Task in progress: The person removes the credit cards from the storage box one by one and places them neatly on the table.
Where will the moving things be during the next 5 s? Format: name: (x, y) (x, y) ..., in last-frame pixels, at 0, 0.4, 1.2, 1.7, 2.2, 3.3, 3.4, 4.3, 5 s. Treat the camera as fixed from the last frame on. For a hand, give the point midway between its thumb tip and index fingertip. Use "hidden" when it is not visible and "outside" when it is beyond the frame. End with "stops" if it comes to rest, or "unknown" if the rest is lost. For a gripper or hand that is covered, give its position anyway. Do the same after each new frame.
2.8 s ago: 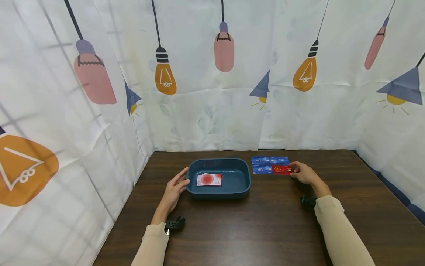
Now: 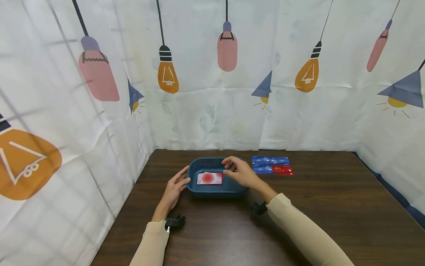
white card with red circle: (211, 178) (211, 178) (211, 178) (211, 178) (211, 178) (211, 176) (212, 175) (210, 172) (209, 167)
right hand: (216, 169) (210, 170) (209, 176) (210, 179) (211, 181) (211, 177) (211, 176) (209, 170) (209, 165)

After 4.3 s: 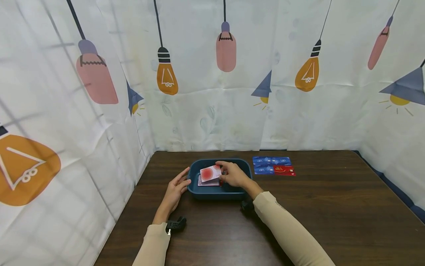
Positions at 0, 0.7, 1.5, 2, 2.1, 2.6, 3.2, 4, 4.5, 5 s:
white card with red circle: (211, 173) (210, 168) (225, 168) (238, 168) (240, 169) (248, 172) (252, 172) (262, 169) (267, 169) (268, 172)
right hand: (210, 171) (209, 167) (225, 166) (239, 167) (241, 168) (249, 171) (253, 172) (263, 169) (270, 169) (270, 172)

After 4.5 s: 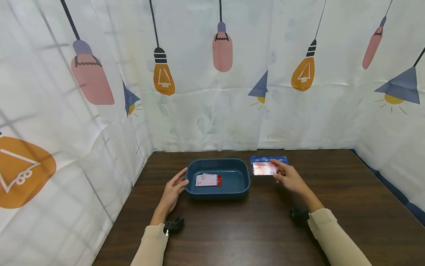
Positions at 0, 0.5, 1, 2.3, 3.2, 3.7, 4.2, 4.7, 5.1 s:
white card with red circle: (264, 168) (266, 171) (265, 177) stops
right hand: (267, 168) (267, 172) (267, 176) (265, 181) (265, 183) (265, 182) (265, 182) (260, 171) (240, 167)

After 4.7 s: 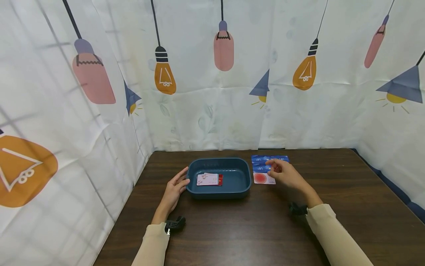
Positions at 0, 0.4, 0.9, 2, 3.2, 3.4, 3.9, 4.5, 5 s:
right hand: (261, 170) (242, 167) (219, 173) (205, 178) (206, 180) (206, 180) (206, 181) (206, 178) (206, 175)

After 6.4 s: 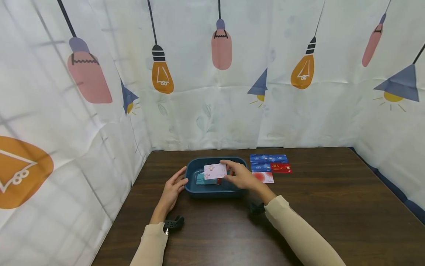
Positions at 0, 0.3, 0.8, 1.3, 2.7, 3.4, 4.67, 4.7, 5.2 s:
pale pink floral card: (215, 171) (220, 171) (229, 172) (236, 174) (254, 170) (264, 170) (282, 177) stops
right hand: (215, 170) (220, 170) (229, 171) (237, 173) (255, 170) (266, 170) (284, 176) (284, 176) (288, 177)

